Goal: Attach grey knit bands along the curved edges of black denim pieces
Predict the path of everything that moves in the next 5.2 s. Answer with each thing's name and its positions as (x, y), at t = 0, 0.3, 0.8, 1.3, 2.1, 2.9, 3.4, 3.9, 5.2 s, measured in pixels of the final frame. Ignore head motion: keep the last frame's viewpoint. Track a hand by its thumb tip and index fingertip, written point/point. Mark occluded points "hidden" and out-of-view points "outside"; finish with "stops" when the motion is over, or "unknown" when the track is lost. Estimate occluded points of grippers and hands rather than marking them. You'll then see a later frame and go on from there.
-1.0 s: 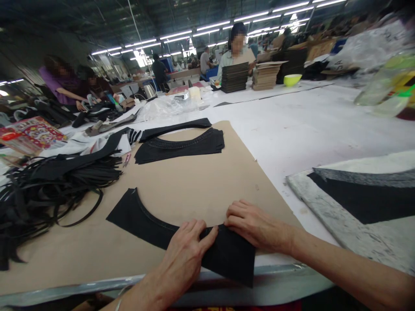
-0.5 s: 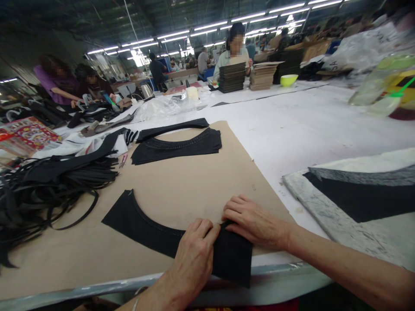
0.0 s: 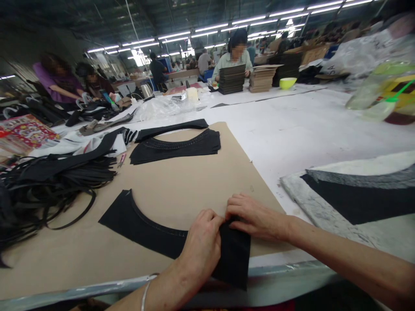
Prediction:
black curved denim piece with folded edge: (171, 243) (172, 243) (173, 242) (173, 241) (174, 241) (172, 244) (165, 246) (164, 246) (144, 248)
left hand: (214, 229)/(229, 225) (217, 231)/(231, 228) (220, 239)/(233, 227) (223, 237)/(235, 226) (225, 235)/(238, 222) (217, 246)/(226, 228) (195, 252)/(200, 233) (165, 240)/(176, 230) (142, 243)/(153, 230)
right hand: (231, 227)/(231, 225) (234, 224)/(233, 226) (238, 224)/(234, 227) (243, 223)/(238, 226) (247, 225)/(239, 219) (245, 235)/(223, 228) (251, 236)/(225, 227) (237, 227)/(223, 220) (186, 240)/(180, 227)

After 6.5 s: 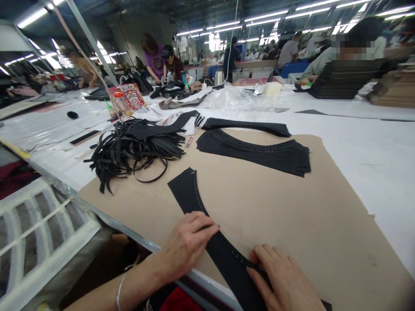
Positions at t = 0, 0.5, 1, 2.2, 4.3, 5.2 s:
black curved denim piece with folded edge: (214, 244) (211, 234) (229, 211) (248, 152) stops
left hand: (206, 228)/(219, 222) (193, 206)/(201, 198) (188, 171)/(185, 170) (269, 184)/(274, 180) outside (196, 216)/(201, 210)

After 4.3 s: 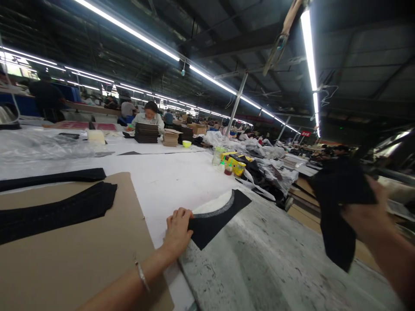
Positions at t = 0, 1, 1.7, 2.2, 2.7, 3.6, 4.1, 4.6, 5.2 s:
black curved denim piece with grey edge: (338, 200) outside outside stops
right hand: (330, 172)/(328, 170) outside unknown

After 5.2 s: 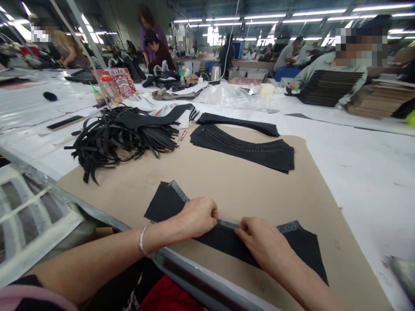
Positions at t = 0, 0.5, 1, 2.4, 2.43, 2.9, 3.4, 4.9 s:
thin black fabric strip: (226, 229) (227, 229) (239, 232) (234, 231) (234, 230) (234, 231) (231, 232) (217, 231)
left hand: (212, 221)/(216, 223) (216, 220)/(221, 217) (225, 239)/(242, 235) (233, 243)/(257, 241) (233, 244)/(257, 241) (237, 245)/(257, 243) (246, 259)/(253, 237) (193, 214)/(191, 214)
right hand: (242, 228)/(246, 242) (242, 230)/(246, 232) (276, 238)/(280, 243) (301, 234)/(300, 236) (301, 234)/(301, 237) (300, 234)/(302, 229) (288, 224)/(290, 227) (238, 247)/(216, 229)

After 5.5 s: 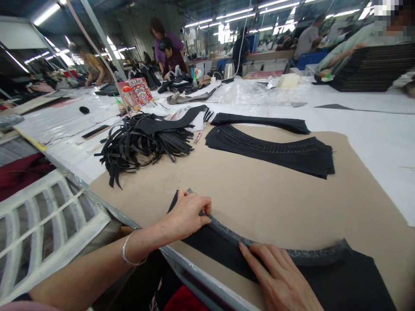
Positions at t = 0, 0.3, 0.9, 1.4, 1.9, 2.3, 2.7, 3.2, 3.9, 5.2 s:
black curved denim piece with grey edge: (254, 263) (254, 263) (254, 263) (254, 263) (254, 263) (254, 263) (254, 263) (254, 263) (238, 246) (235, 244)
thin black fabric strip: (241, 247) (241, 248) (239, 245) (226, 237) (226, 235) (226, 234) (222, 232) (222, 231) (228, 237) (228, 237)
left hand: (210, 219)/(208, 217) (210, 219)/(208, 216) (211, 219)/(209, 214) (195, 204)/(195, 203) (193, 203)/(196, 204) (195, 203)/(196, 198) (192, 199)/(193, 193) (182, 198)/(192, 197) (185, 193)/(196, 189) (180, 192)/(189, 201)
right hand: (267, 269)/(240, 247) (269, 274)/(240, 249) (240, 259)/(220, 232) (231, 250)/(216, 227) (230, 247)/(215, 228) (227, 243)/(212, 223) (206, 230)/(196, 209) (206, 230)/(195, 209) (199, 208)/(198, 198) (200, 210)/(191, 207)

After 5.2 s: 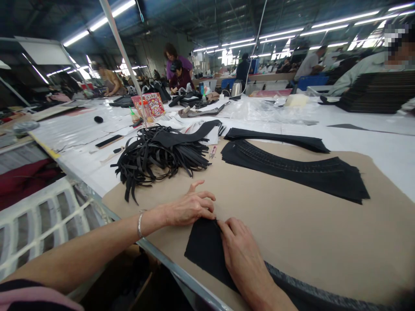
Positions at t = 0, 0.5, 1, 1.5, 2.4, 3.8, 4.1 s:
black curved denim piece with grey edge: (272, 282) (271, 280) (274, 281) (286, 296) outside outside outside
left hand: (205, 212)/(216, 223) (202, 207)/(214, 217) (199, 210)/(212, 215) (211, 217)/(225, 216) (222, 235)/(236, 245) (232, 254)/(251, 254) (248, 278)/(265, 270)
right hand: (228, 235)/(217, 231) (228, 237)/(214, 227) (227, 238)/(213, 224) (229, 237)/(217, 224) (245, 251)/(240, 250) (277, 280)/(267, 286) (279, 283)/(266, 284)

